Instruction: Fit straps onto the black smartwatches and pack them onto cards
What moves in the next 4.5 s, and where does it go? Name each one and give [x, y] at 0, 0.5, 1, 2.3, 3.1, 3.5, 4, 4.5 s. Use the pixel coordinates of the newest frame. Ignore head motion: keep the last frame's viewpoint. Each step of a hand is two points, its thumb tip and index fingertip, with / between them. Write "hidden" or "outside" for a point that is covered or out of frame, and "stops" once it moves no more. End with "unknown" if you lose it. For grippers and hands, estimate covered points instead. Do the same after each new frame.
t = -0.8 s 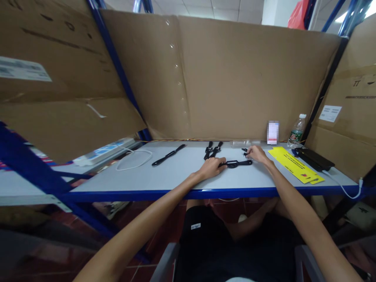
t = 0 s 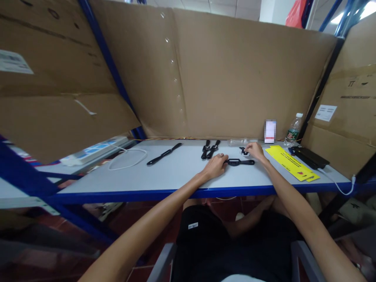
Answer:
small smartwatch body: [254, 148] [254, 148] [253, 148] [234, 160] stops
right hand: [245, 150]/[244, 150] [259, 147]/[259, 146] [251, 152]/[255, 151] [235, 156]/[234, 155] [236, 157]/[236, 159] [236, 155]/[235, 157] [246, 157]/[246, 155] [246, 160]/[247, 159]

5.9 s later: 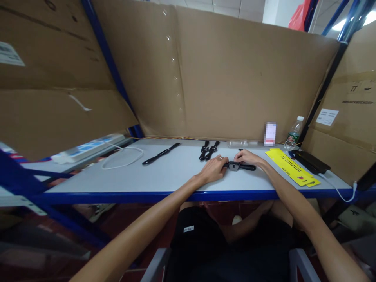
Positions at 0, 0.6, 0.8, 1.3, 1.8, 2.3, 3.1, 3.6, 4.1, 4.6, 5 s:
black watch strap: [234, 166] [235, 166] [234, 165] [233, 165] [233, 165] [232, 164] [232, 164] [231, 161] stops
small black watch cover: hidden [240, 162] [239, 154] [232, 162] [233, 164] [233, 163] [233, 164] [231, 161] stops
left hand: [224, 168]/[228, 163] [229, 166]/[227, 165] [228, 166]/[227, 164] [225, 166]/[227, 162] [228, 163]/[227, 163] stops
right hand: [235, 162]/[236, 164] [235, 162]/[235, 164] [237, 155]/[234, 153] [233, 161]/[233, 161] [234, 165]/[232, 158] [233, 171]/[232, 164] [234, 170]/[233, 163] [234, 167]/[233, 160] [232, 159]/[233, 159] [233, 157]/[234, 159] [234, 156]/[233, 159]

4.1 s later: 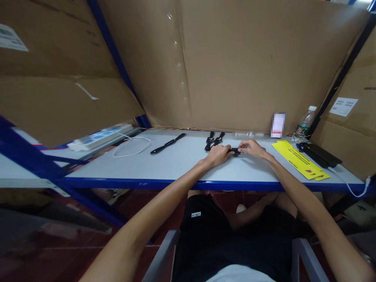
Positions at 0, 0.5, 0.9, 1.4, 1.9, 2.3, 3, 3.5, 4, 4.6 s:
black watch strap: [234, 151] [236, 152] [236, 152] [237, 152] [238, 152] [237, 151] [235, 142] [232, 143] stops
small black watch cover: [235, 151] [236, 152] [236, 152] [238, 152] [238, 152] [237, 151] [235, 143] hidden hidden hidden
left hand: [233, 152]/[230, 152] [233, 153]/[230, 154] [234, 153]/[230, 154] [234, 153]/[229, 154] [234, 153]/[228, 154] [234, 153]/[228, 154] [231, 145]/[227, 150] stops
right hand: [238, 151]/[238, 151] [239, 148]/[239, 150] [239, 148]/[239, 151] [248, 137]/[246, 140] [259, 144]/[259, 144] [254, 149]/[253, 148] [261, 138]/[258, 136] [236, 140]/[234, 139] [234, 144]/[232, 145] [236, 145]/[233, 147]

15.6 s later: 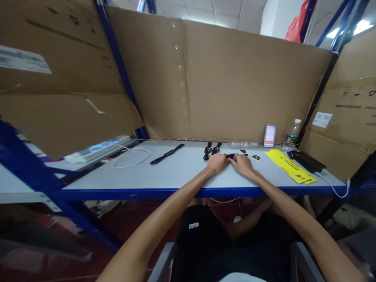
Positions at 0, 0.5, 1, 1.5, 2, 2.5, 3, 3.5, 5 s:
black watch strap: [230, 157] [231, 159] [232, 164] [235, 163] [229, 161] [231, 162] stops
left hand: [229, 158]/[225, 160] [230, 158]/[223, 163] [226, 162]/[228, 159] [231, 164]/[232, 163] [229, 164]/[230, 164] [225, 163]/[231, 161] [224, 163]/[229, 162] stops
right hand: [231, 159]/[235, 160] [240, 159]/[239, 156] [245, 159]/[242, 159] [245, 156]/[244, 156] [231, 159]/[237, 162] [238, 159]/[234, 161] [231, 161]/[230, 162] [233, 161]/[231, 161] [231, 151]/[232, 152]

